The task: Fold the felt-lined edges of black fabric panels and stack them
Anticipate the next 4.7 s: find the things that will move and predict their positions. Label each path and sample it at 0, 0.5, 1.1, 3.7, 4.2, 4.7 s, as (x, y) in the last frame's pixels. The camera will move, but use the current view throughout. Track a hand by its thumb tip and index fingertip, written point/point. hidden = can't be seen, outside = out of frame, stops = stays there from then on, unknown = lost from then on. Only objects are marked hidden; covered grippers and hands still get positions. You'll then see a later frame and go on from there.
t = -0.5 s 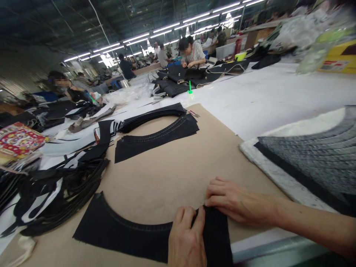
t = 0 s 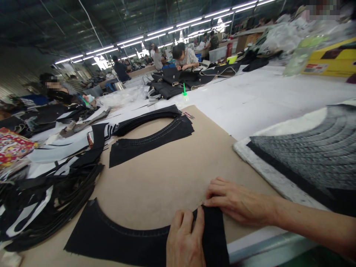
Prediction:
black curved fabric panel: (144, 248) (141, 248) (143, 250) (151, 142) (159, 139) (166, 136)
black curved fabric panel: (303, 180) (303, 180) (303, 180) (303, 180) (303, 180) (316, 190)
left hand: (190, 228)/(201, 206) (191, 226)/(201, 208) (196, 222)/(206, 202) (124, 143)/(134, 141) unknown
right hand: (218, 205)/(205, 211) (221, 205)/(201, 207) (224, 208)/(213, 209) (182, 121)/(177, 126) (191, 157)/(184, 154) outside

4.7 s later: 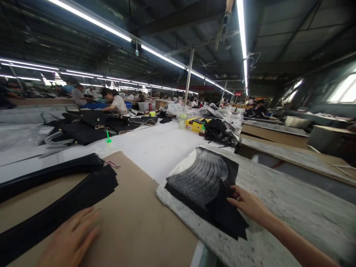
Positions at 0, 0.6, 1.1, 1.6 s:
black curved fabric panel: (203, 208) (214, 208) hidden hidden
left hand: (95, 226)/(101, 212) (213, 220)/(221, 218) (217, 221)/(221, 219) (224, 218)/(214, 184)
right hand: (232, 195)/(231, 187) (242, 192)/(245, 196) unknown

